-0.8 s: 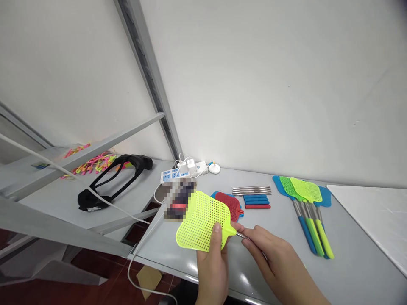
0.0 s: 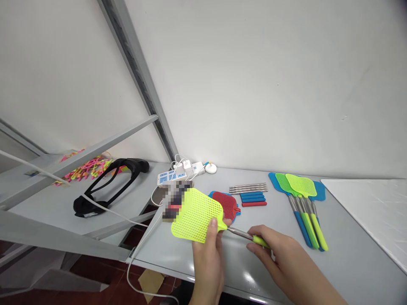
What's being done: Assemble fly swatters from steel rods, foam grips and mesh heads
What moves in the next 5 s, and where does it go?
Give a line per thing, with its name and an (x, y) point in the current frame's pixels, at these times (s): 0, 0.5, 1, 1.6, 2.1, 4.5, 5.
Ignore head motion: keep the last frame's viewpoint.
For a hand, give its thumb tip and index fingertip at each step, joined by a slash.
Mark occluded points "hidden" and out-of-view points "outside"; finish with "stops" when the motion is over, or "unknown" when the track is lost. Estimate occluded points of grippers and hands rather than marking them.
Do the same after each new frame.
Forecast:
neon yellow telescopic fly swatter: (201, 217) (204, 214) (216, 224) (173, 217) (172, 206) hidden (153, 155)
left hand: (212, 220)/(214, 213) (214, 216)/(222, 214) (241, 232)/(249, 234) (198, 223)/(205, 222) (200, 213)/(207, 214) (201, 194)/(196, 186) (238, 201)/(251, 205)
right hand: (252, 244)/(248, 242) (264, 244)/(267, 258) (256, 245)/(257, 253) (267, 252)/(280, 268) (286, 250)/(291, 254) unknown

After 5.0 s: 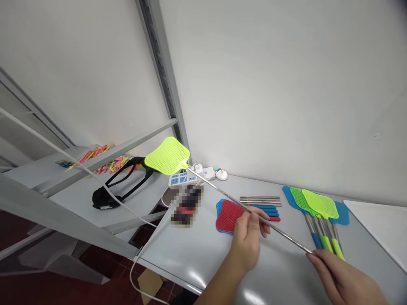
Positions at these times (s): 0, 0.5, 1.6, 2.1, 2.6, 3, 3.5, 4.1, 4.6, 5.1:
neon yellow telescopic fly swatter: (170, 157) (168, 155) (174, 147) (177, 147) (184, 182) (243, 216) (227, 194) (319, 191) (318, 198) (319, 198)
left hand: (253, 213)/(267, 220) (243, 197)/(253, 208) (256, 198)/(263, 206) (280, 216)/(288, 222) (191, 179)/(203, 185) (257, 214)/(266, 224) (239, 197)/(247, 208) (290, 231)/(296, 238) (266, 240)/(272, 252) (264, 238)/(270, 250)

